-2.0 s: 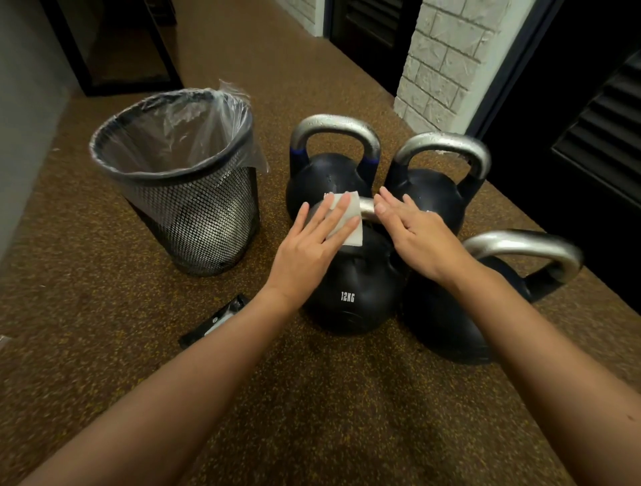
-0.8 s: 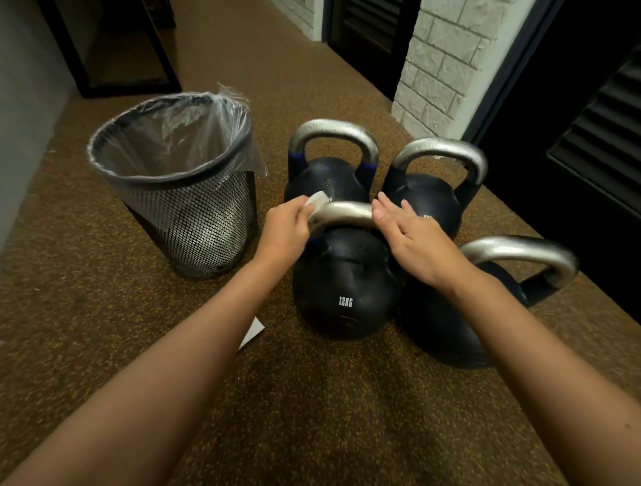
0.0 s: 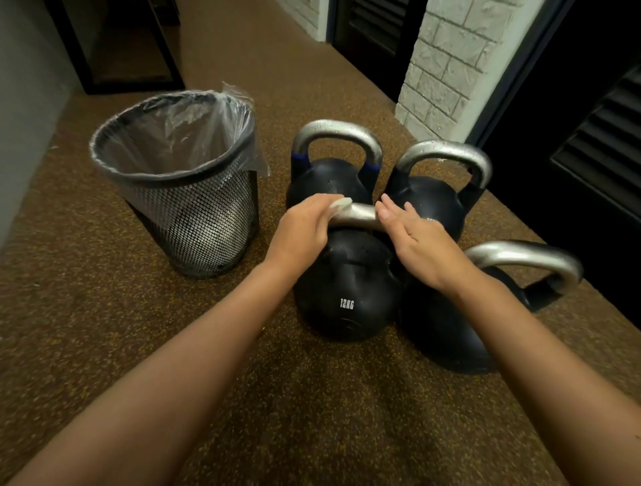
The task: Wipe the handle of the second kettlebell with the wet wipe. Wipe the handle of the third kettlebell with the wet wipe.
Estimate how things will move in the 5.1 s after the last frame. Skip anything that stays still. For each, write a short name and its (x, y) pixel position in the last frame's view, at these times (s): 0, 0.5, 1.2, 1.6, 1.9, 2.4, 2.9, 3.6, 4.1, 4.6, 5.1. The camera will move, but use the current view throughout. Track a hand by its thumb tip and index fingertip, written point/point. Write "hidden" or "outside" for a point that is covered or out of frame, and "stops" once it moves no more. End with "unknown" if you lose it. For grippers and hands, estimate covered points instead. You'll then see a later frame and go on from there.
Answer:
white wet wipe: (340, 203) (349, 193) (307, 219) (324, 244) (321, 243) (332, 217) (350, 243) (362, 218) (394, 146) (474, 126) (507, 167)
left hand: (333, 208)/(344, 194) (343, 192)/(338, 209) (307, 228)/(315, 224) (321, 264)/(321, 230) (323, 249)/(318, 239) (336, 220)/(334, 212) (337, 265)/(354, 231) (342, 223)/(364, 207) (389, 126)/(400, 137) (461, 104)/(461, 109) (446, 150)/(446, 137)
right hand: (383, 210)/(376, 194) (382, 210)/(377, 195) (383, 210)/(377, 194) (381, 211)/(375, 195) (381, 209)/(376, 196) (383, 207)/(377, 194) (383, 206)/(378, 194) (405, 177)/(384, 198) (405, 141)/(389, 149) (473, 124)/(494, 120) (517, 159)/(513, 148)

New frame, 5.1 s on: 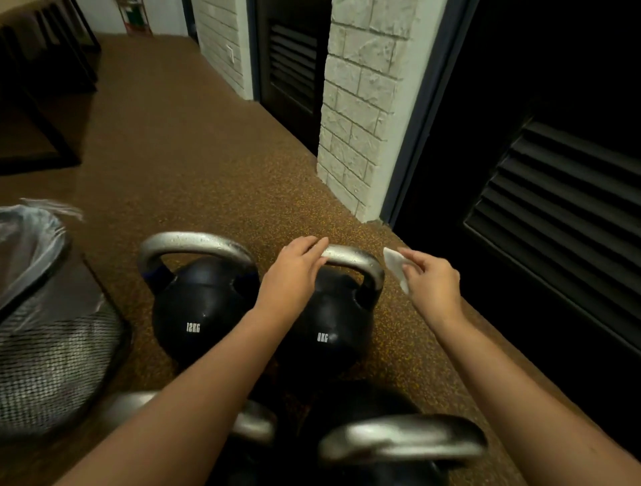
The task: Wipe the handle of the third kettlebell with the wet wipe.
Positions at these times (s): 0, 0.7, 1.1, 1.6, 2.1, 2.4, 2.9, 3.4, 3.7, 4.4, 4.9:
white wet wipe: (397, 268) (384, 286) (382, 279) (374, 256) (371, 255) (375, 257) (377, 274) (362, 272) (365, 272) (363, 277) (380, 263)
right hand: (404, 260)/(400, 244) (389, 277)/(375, 261) (384, 271)/(370, 257) (379, 265)/(363, 254) (382, 282)/(372, 254) (369, 284)/(381, 253) (358, 292)/(354, 280) (357, 272)/(364, 288) (359, 272)/(362, 288) (362, 276)/(362, 298) (380, 278)/(373, 257)

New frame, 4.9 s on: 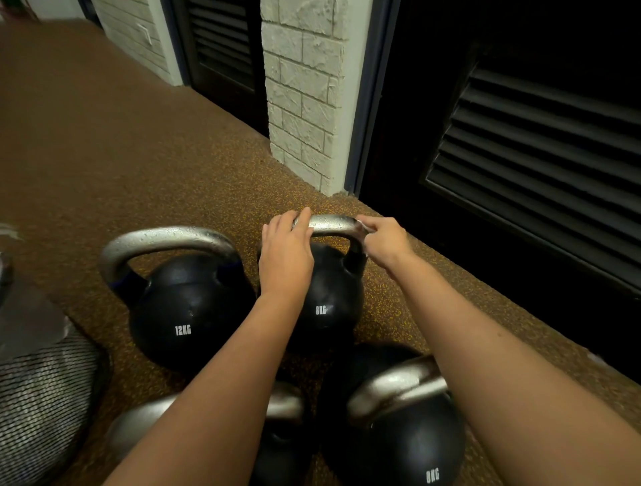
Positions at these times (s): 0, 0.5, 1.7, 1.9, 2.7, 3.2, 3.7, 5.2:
white wet wipe: (364, 226) (368, 233) (361, 220) (357, 222) (370, 242) (360, 223) (352, 217) (347, 240)
right hand: (367, 240)/(355, 222) (368, 235)/(351, 223) (366, 251)/(358, 221) (359, 256)/(349, 218) (365, 243)/(352, 227) (363, 249)/(352, 220) (347, 241)/(343, 217) (357, 266)/(347, 239)

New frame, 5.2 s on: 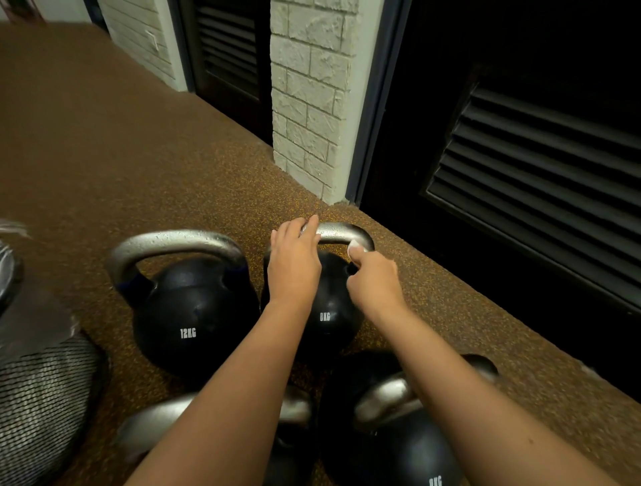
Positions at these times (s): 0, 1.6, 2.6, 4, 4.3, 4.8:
white wet wipe: (354, 248) (336, 247) (339, 222) (344, 222) (343, 225) (350, 239)
right hand: (363, 273)/(353, 247) (345, 261)/(344, 258) (357, 239)/(337, 219) (362, 242)/(342, 224) (359, 262)/(336, 224) (370, 274)/(340, 232)

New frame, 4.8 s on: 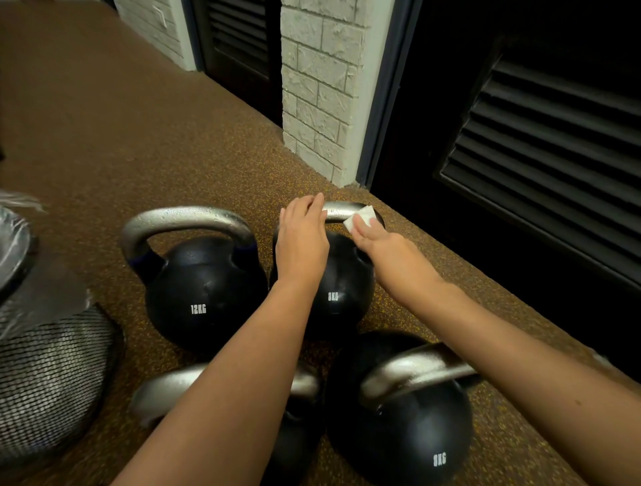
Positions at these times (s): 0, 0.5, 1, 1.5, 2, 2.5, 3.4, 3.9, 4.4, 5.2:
white wet wipe: (361, 218) (359, 206) (352, 199) (352, 200) (335, 200) (350, 203) (356, 227) (353, 224) (350, 222) (324, 210)
left hand: (319, 212)/(316, 194) (315, 213)/(306, 194) (313, 213)/(307, 194) (318, 221)/(307, 195) (314, 222)/(307, 198) (312, 224)/(305, 199) (318, 231)/(305, 196) (315, 225)/(305, 196) (313, 224)/(304, 197) (316, 231)/(324, 189)
right hand: (380, 254)/(350, 211) (376, 240)/(349, 199) (371, 228)/(347, 203) (378, 218)/(353, 207) (360, 219)/(335, 207) (370, 239)/(338, 204) (382, 261)/(346, 228) unknown

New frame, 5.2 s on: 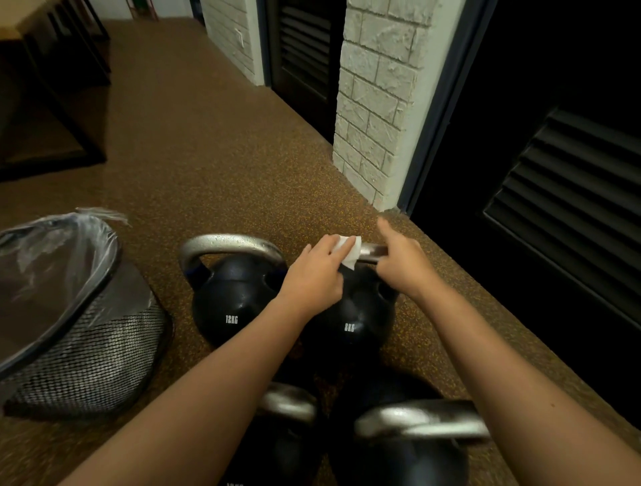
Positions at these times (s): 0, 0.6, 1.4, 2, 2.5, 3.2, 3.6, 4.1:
white wet wipe: (349, 251) (340, 245) (345, 251) (333, 249) (347, 251) (339, 249) (343, 250) (331, 247)
left hand: (339, 269)/(352, 231) (340, 260)/(339, 249) (335, 277)/(342, 257) (334, 267)/(339, 245) (341, 273)/(342, 267) (337, 269)/(342, 253) (343, 269)/(342, 259) (330, 270)/(330, 260)
right hand: (384, 261)/(377, 212) (385, 269)/(365, 234) (362, 266)/(363, 240) (360, 268)/(362, 241) (361, 266)/(363, 240) (358, 274)/(367, 239) stops

